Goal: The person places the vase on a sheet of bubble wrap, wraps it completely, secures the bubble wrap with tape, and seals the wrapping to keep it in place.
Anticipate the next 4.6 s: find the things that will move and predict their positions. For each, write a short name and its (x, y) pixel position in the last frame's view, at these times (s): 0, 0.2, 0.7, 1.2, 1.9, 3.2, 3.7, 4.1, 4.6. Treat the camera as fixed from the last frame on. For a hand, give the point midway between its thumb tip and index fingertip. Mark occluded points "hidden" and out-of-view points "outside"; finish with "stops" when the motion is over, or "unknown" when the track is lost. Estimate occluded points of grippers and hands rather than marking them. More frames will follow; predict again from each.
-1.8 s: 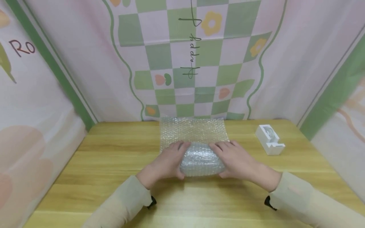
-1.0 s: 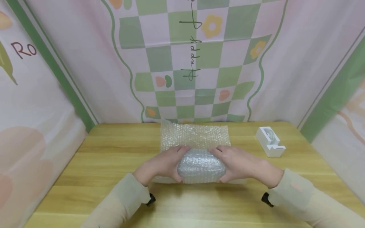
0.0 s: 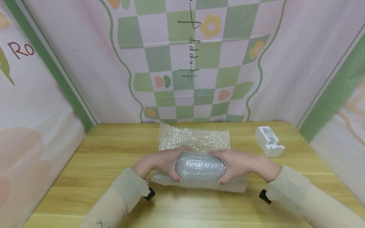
right hand: (221, 167) (221, 166) (221, 165) (220, 165) (220, 162) (223, 161) (223, 158) (222, 159) (221, 162)

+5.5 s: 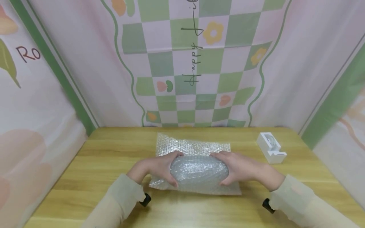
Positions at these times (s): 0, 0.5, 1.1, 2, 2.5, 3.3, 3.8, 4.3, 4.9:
vase in bubble wrap: (198, 172) (198, 172) (198, 172) (199, 169) (199, 168) stops
right hand: (223, 169) (223, 169) (223, 168) (222, 166) (223, 165) (224, 169) (224, 167) (222, 160) (222, 164)

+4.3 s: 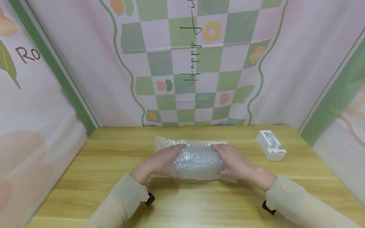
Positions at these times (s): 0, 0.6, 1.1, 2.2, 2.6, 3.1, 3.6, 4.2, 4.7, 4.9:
vase in bubble wrap: (198, 162) (198, 164) (197, 168) (197, 170) (197, 170) (197, 170) (198, 169) (198, 167) stops
left hand: (190, 161) (190, 162) (189, 166) (188, 165) (188, 163) (190, 164) (196, 170) (194, 167) stops
right hand: (222, 159) (222, 162) (221, 166) (221, 168) (221, 167) (220, 167) (220, 167) (219, 162) stops

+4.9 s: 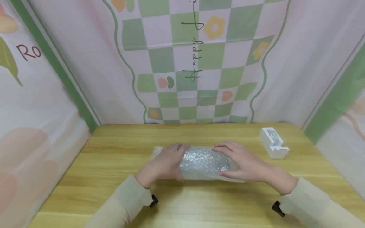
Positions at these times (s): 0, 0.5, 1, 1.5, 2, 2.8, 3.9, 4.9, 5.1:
left hand: (195, 162) (195, 160) (195, 157) (195, 155) (195, 155) (195, 159) stops
right hand: (222, 161) (221, 163) (218, 159) (217, 159) (217, 157) (218, 162) (217, 159) (217, 155) (217, 154)

